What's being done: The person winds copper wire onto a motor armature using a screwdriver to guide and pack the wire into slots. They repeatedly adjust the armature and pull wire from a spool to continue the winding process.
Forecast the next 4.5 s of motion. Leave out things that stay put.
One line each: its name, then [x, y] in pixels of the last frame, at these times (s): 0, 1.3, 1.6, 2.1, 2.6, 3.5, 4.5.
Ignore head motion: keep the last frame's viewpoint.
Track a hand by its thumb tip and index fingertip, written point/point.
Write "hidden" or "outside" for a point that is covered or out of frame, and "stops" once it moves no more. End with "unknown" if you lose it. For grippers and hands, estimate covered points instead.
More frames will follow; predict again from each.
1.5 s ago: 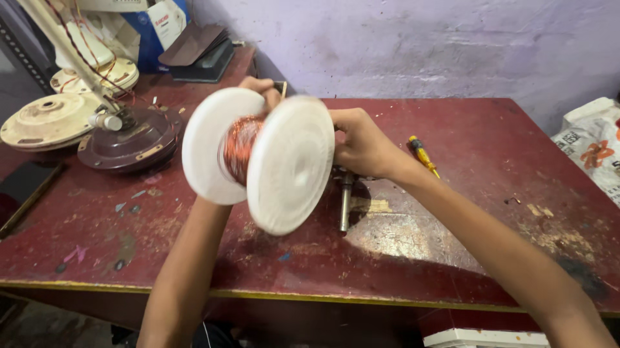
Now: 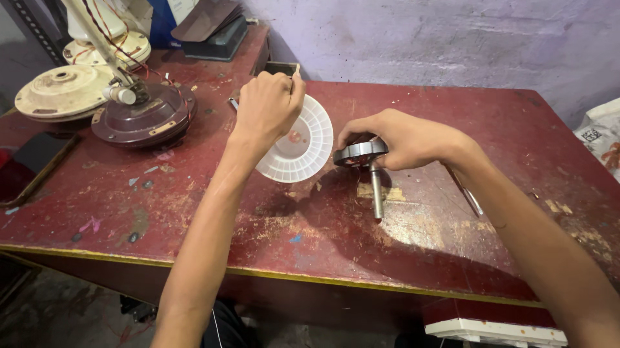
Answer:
white spool of copper wire: [294, 141] [294, 141] [296, 142] [280, 150] [273, 142] [273, 142] [248, 147]
motor armature with steel shaft: [364, 159] [372, 158] [378, 155] [383, 155] [386, 156] [401, 152] [385, 163]
left hand: [298, 74]/[289, 99] [300, 75]/[288, 101] [306, 75]/[290, 105] [270, 93]/[248, 108] [374, 165]/[371, 144] [396, 153]/[383, 145] [252, 101]/[234, 111]
right hand: [374, 167]/[341, 147] [390, 167]/[389, 161] [368, 183]/[398, 163] [380, 169]/[401, 166] [381, 175]/[398, 169] [357, 199]/[365, 193] [379, 178]/[390, 176]

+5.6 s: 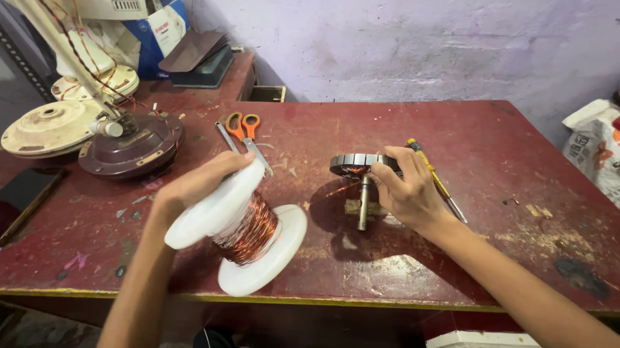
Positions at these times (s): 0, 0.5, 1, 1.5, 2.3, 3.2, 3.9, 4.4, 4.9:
white spool of copper wire: [242, 226] [216, 205] [230, 180] stops
dark folded sandpaper strip: hidden hidden hidden hidden hidden [421, 216] [427, 214] [458, 213] [450, 158]
left hand: [245, 160]/[252, 175] [225, 155]/[216, 169] [293, 137]/[284, 113] [350, 168]/[348, 154] [355, 173]/[350, 157] [357, 173]/[350, 159] [356, 174]/[349, 158] [357, 177]/[350, 159] [360, 178]/[354, 162]
right hand: [376, 176]/[378, 167] [370, 176]/[376, 160] [375, 178]/[394, 148] [377, 175]/[389, 160] [360, 182]/[372, 152] [379, 169]/[380, 153] [426, 231]/[420, 207] [474, 188]/[454, 188] [462, 134]/[441, 135]

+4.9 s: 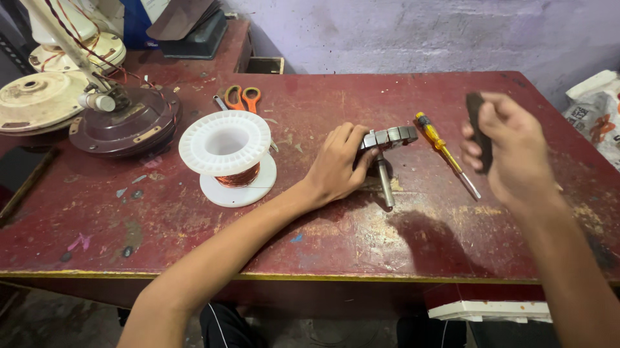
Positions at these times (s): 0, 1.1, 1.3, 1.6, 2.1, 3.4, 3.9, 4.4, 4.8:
dark folded sandpaper strip: [479, 131] [405, 126] [409, 120] [400, 125] hidden hidden [394, 132] [423, 127] [428, 124]
left hand: [373, 154]/[367, 137] [374, 159]/[388, 123] [375, 159]/[388, 125] [375, 158]/[386, 124] [377, 159]/[385, 126] [376, 158]/[384, 127] [373, 160]/[380, 130] stops
right hand: [488, 107]/[465, 107] [412, 138]/[396, 135] [417, 129]/[403, 126] [412, 136]/[398, 133] [415, 143]/[401, 128] [414, 155]/[399, 141] [407, 148]/[392, 138] [420, 127]/[412, 121] [420, 129]/[410, 120]

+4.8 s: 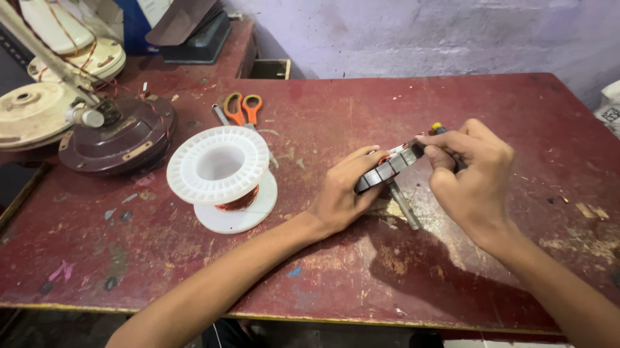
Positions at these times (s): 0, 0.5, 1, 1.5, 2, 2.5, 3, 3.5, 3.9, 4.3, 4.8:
dark folded sandpaper strip: [441, 153] [414, 154] [459, 167] [417, 150] [435, 155] [454, 159] [443, 183] [457, 171] stops
right hand: [431, 151]/[419, 141] [427, 160]/[418, 150] [431, 157]/[421, 151] [430, 161]/[413, 151] [423, 167]/[403, 161] [425, 151]/[420, 142] [427, 159]/[415, 149] [426, 157]/[414, 148] [429, 167]/[409, 155] [432, 162]/[413, 148] [428, 156]/[423, 141]

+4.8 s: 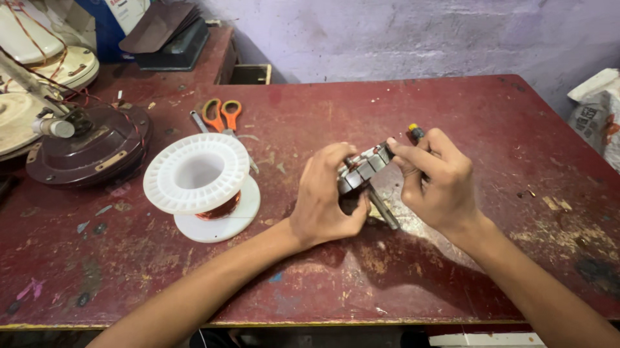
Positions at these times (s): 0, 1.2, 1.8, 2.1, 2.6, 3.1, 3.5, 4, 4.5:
dark folded sandpaper strip: [423, 174] [419, 173] [412, 179] [408, 183] [402, 188] [395, 175] [388, 165] hidden hidden
left hand: [361, 194]/[349, 149] [373, 188]/[370, 151] [351, 191]/[369, 150] [352, 187]/[368, 145] [353, 188]/[364, 152] stops
right hand: [398, 158]/[392, 143] [395, 155]/[389, 144] [390, 157]/[378, 152] [391, 173]/[370, 164] [394, 176]/[370, 165] [399, 170]/[378, 154] [397, 176]/[379, 162] stops

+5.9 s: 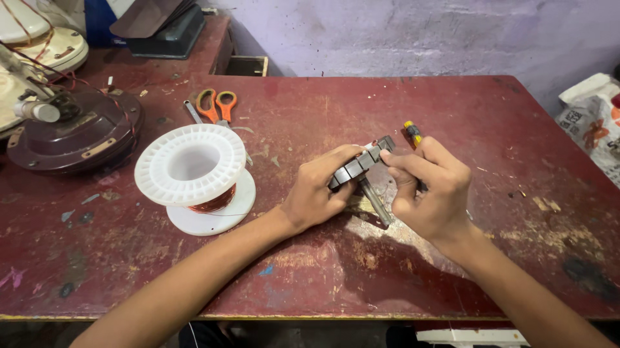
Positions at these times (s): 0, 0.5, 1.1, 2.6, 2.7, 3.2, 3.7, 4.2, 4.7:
dark folded sandpaper strip: [418, 184] [415, 176] hidden hidden hidden [382, 171] [382, 163] [383, 155] [420, 168]
right hand: [395, 160]/[384, 150] [396, 161]/[385, 148] [394, 171]/[374, 155] [392, 166]/[376, 151] [392, 167]/[378, 154] [394, 182]/[369, 161] [399, 177]/[378, 158] [392, 168]/[381, 159] [398, 154]/[391, 144]

